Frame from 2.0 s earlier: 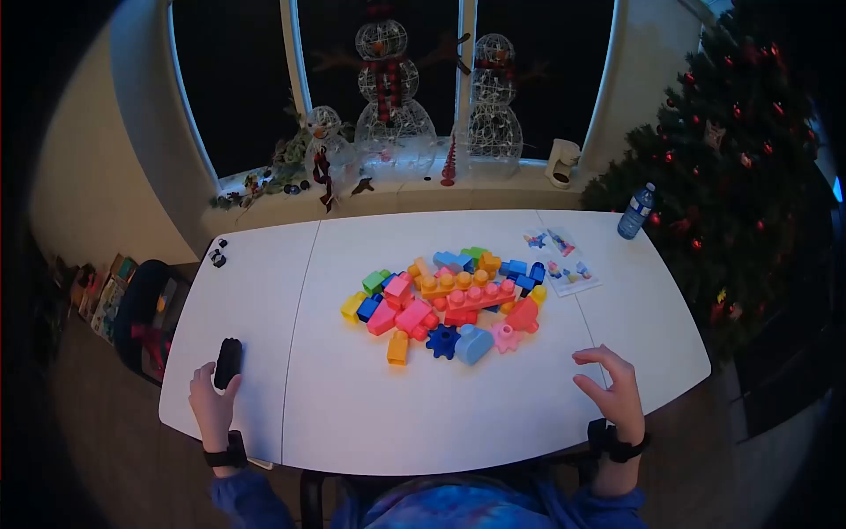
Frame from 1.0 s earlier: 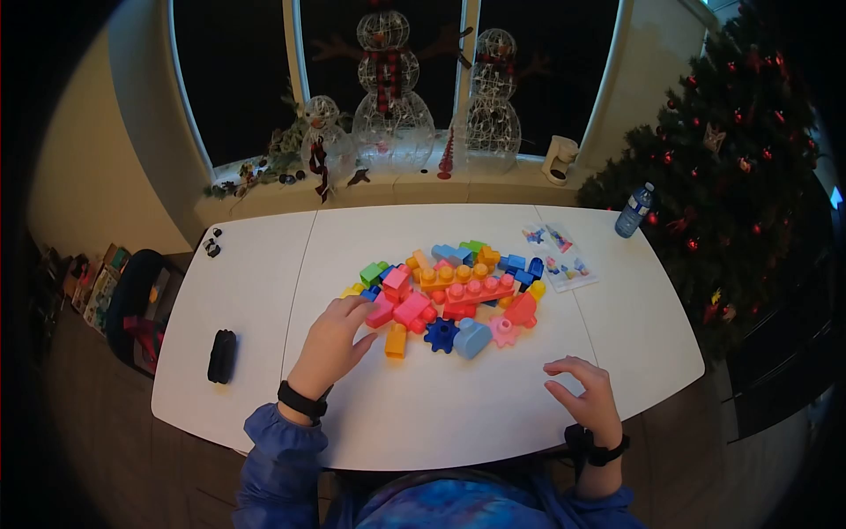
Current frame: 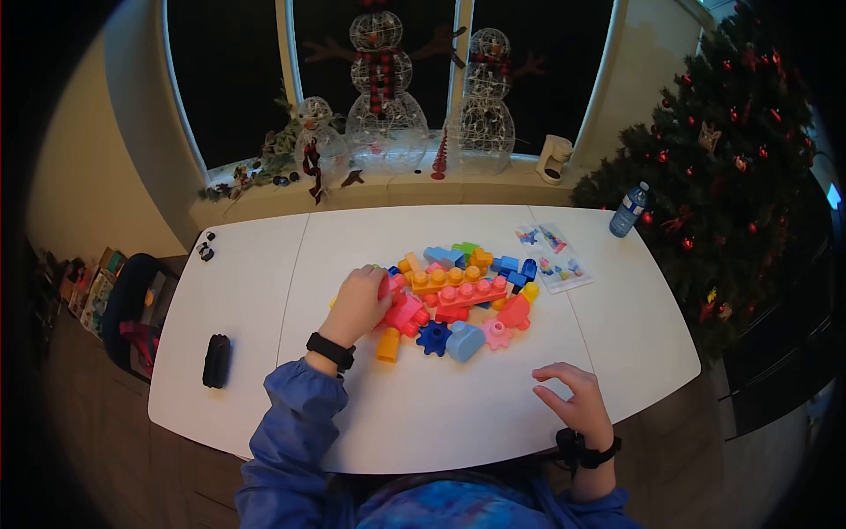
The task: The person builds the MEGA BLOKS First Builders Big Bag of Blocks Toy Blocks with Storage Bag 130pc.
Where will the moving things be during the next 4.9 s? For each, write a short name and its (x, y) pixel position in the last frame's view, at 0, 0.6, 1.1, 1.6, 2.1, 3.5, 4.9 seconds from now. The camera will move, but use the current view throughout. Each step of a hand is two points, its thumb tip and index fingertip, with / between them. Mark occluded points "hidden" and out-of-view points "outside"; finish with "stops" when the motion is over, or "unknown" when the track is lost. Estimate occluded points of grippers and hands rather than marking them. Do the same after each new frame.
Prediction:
coral single-stud block: (386, 286) (409, 392) stops
coral single-stud block: hidden (391, 292) (395, 292) (393, 288) (441, 377) (428, 390) (432, 384)
coral single-stud block: (452, 313) (452, 313) (452, 313) (452, 313) (452, 313) hidden (452, 382)
long coral four-stud block: (471, 294) (471, 294) (471, 294) (471, 294) (471, 294) (484, 291) (452, 316)
left hand: (394, 294)/(386, 274) (406, 403)/(409, 380) (385, 294)/(397, 283) (381, 290)/(391, 277) (432, 396)/(428, 366) (423, 400)/(422, 381) (427, 396)/(425, 374)
right hand: (536, 390)/(539, 375) (525, 395)/(527, 380) (505, 396)/(507, 378) (500, 398)/(500, 378) (444, 395)/(439, 363) (423, 297)/(417, 289) (447, 391)/(447, 372)

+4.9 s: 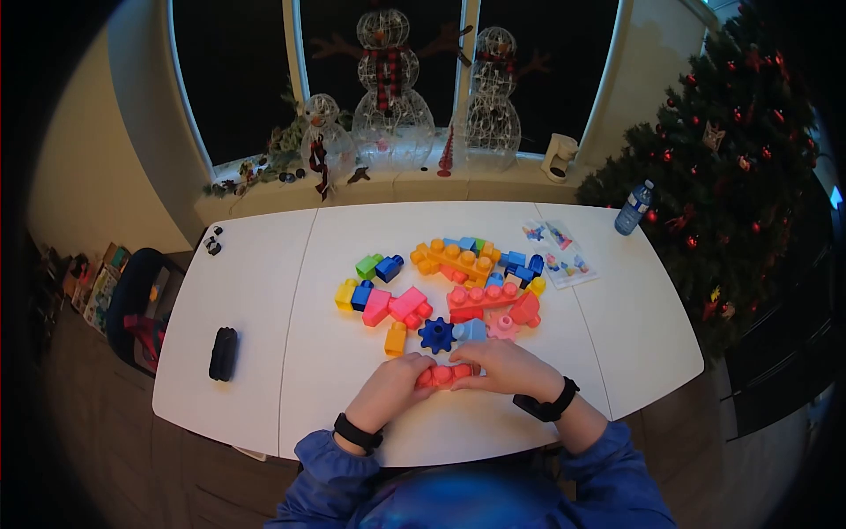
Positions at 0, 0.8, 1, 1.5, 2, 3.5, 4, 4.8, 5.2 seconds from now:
coral single-stud block: (453, 274) (440, 264) (441, 264) (451, 256) (490, 369) (480, 363) stops
red sloped block: (377, 307) (377, 307) (377, 307) (377, 307) (377, 307) (378, 308) (378, 305) (410, 395) (410, 392)
long orange four-stud block: (460, 261) (449, 246) (448, 244) (463, 251) stops
left hand: (436, 388)/(434, 367) (437, 391)/(432, 368) (442, 391)/(435, 367) (444, 389)/(438, 368) (431, 390)/(427, 363) (370, 335)/(370, 304) (383, 330)/(380, 286) (401, 411)/(399, 388) (402, 404)/(398, 386)
right hand: (457, 383)/(457, 365) (452, 267)/(448, 258) (449, 265)/(448, 255) (454, 261)/(458, 245) (491, 377)/(486, 362) (508, 366)/(506, 346) (500, 366)/(499, 343) (426, 403)/(427, 381) (461, 390)/(464, 376)

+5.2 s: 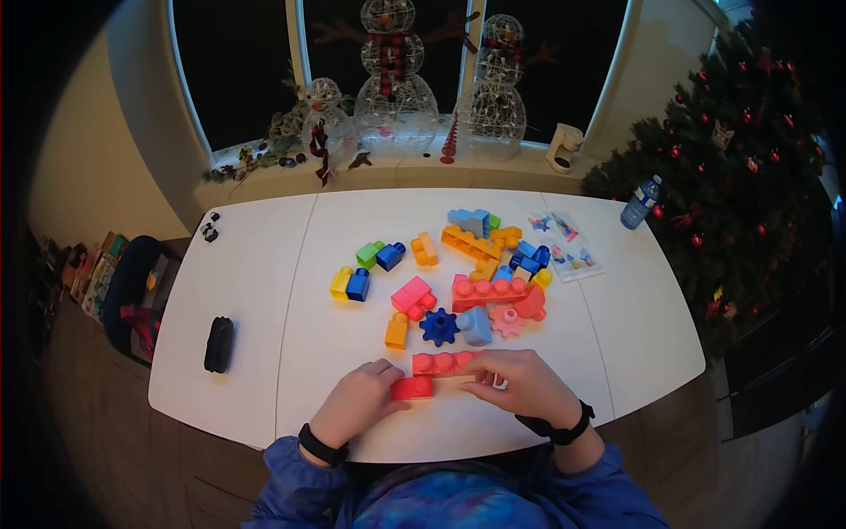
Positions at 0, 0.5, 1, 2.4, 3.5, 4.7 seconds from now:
red two-stud block: (414, 298) (422, 298) (423, 287) (451, 383) stops
red sloped block: hidden hidden hidden (464, 280) (455, 268) (464, 361)
long coral four-stud block: (489, 291) (489, 291) (489, 291) (489, 291) (464, 296) (455, 274)
left hand: (403, 399)/(398, 381) (417, 313)/(422, 289) (422, 308)/(425, 272) (431, 395)/(429, 347) (404, 371)/(398, 342) (448, 382)/(448, 341)
right hand: (465, 388)/(468, 373) (470, 372)/(473, 358) (475, 365)/(476, 346) (464, 396)/(473, 375) (471, 286)/(450, 278) (472, 380)/(470, 348)

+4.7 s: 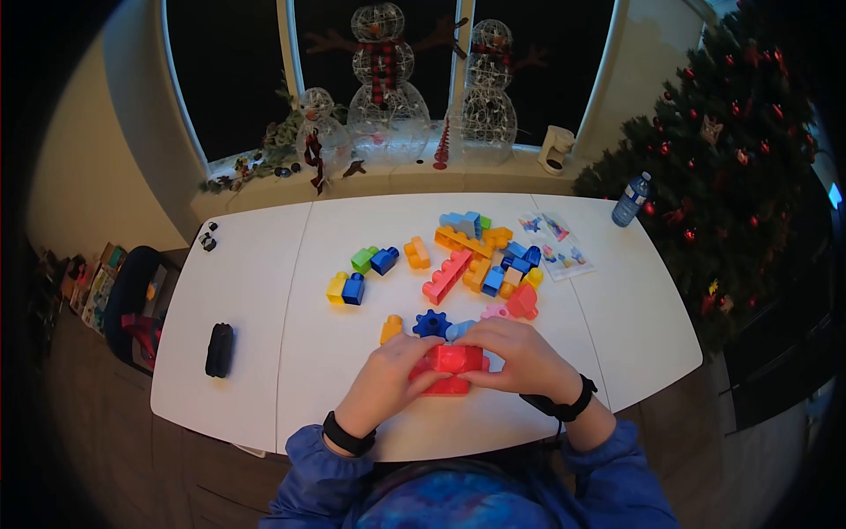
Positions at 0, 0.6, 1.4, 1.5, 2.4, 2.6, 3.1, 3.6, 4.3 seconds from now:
red sloped block: hidden (411, 385) (409, 382) (399, 372) stops
red sloped block: (456, 358) (489, 384) (483, 375) stops
long orange four-stud block: (463, 242) (463, 242) (463, 242) (463, 242) (456, 239) (462, 233) (441, 330) (450, 347) (439, 356)
left hand: (441, 379)/(439, 340) (429, 404)/(423, 351) (426, 398)/(420, 349) (427, 392)/(416, 340) (391, 366)/(383, 344) (391, 364)/(383, 341) (411, 350)/(404, 325) (419, 369)/(415, 333) (412, 371)/(418, 351)
right hand: (464, 376)/(461, 345) (493, 398)/(494, 368) (481, 390)/(479, 348) (484, 389)/(482, 343) (479, 258)/(483, 246) (484, 255)/(489, 246) (475, 348)/(467, 321) (475, 370)/(476, 334) (477, 366)/(471, 354)

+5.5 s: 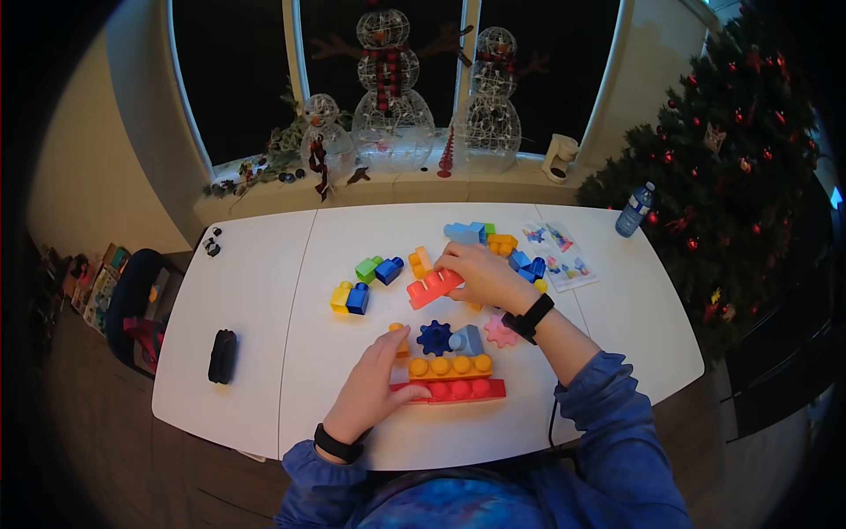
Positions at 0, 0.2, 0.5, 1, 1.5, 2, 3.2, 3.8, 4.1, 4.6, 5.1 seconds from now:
long coral four-stud block: (436, 286) (435, 340) (454, 373) (450, 388) (445, 383) stops
orange single-stud block: (399, 337) (399, 337) (399, 337) (399, 337) (399, 337) (399, 337) (415, 356) stops
orange two-stud block: (420, 261) (420, 261) (420, 261) (420, 261) (420, 261) (420, 261) (420, 261) (420, 261) (420, 261) (421, 269) (443, 352)
left hand: (424, 385)/(409, 329) (417, 371)/(401, 324) (422, 393)/(417, 361) (419, 401)/(418, 389) (425, 403)/(422, 370) (424, 399)/(420, 353) (404, 372)/(418, 341) (430, 398)/(420, 334) (426, 396)/(418, 344) stops
right hand: (451, 292)/(440, 276) (454, 347)/(443, 319) (473, 382)/(468, 350) (485, 397)/(484, 383) (481, 394)/(479, 363) (480, 390)/(478, 352) (481, 389)/(476, 354) (480, 370)/(471, 329) (440, 280)/(427, 259) (427, 284)/(415, 252) (447, 384)/(441, 324)

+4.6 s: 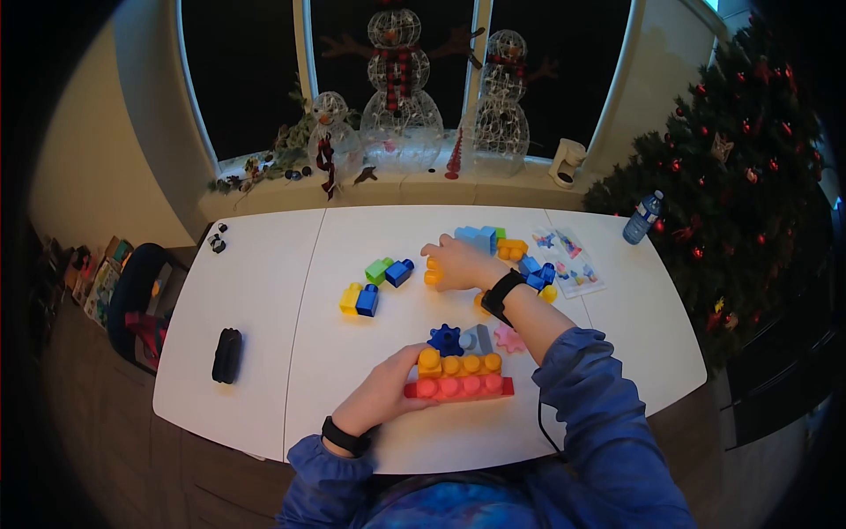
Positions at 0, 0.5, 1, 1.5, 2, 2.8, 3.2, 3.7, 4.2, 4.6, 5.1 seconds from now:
orange two-stud block: (434, 272) (457, 358) (451, 378) stops
orange two-stud block: (481, 304) (481, 304) (481, 304) (485, 304) (484, 298) (474, 373) stops
orange single-stud block: (527, 298) (527, 298) (527, 298) (527, 298) (527, 298) (527, 298) (525, 299) (525, 302) (501, 354) stops
right hand: (438, 287)/(426, 254) (460, 389)/(456, 329) (449, 400)/(441, 352) (478, 322)/(484, 294) (483, 319)/(475, 275) (476, 396)/(465, 349) (521, 312)/(520, 292) (525, 314)/(523, 292) (497, 350)/(495, 342) (486, 362)/(489, 352) (484, 340)/(483, 333)

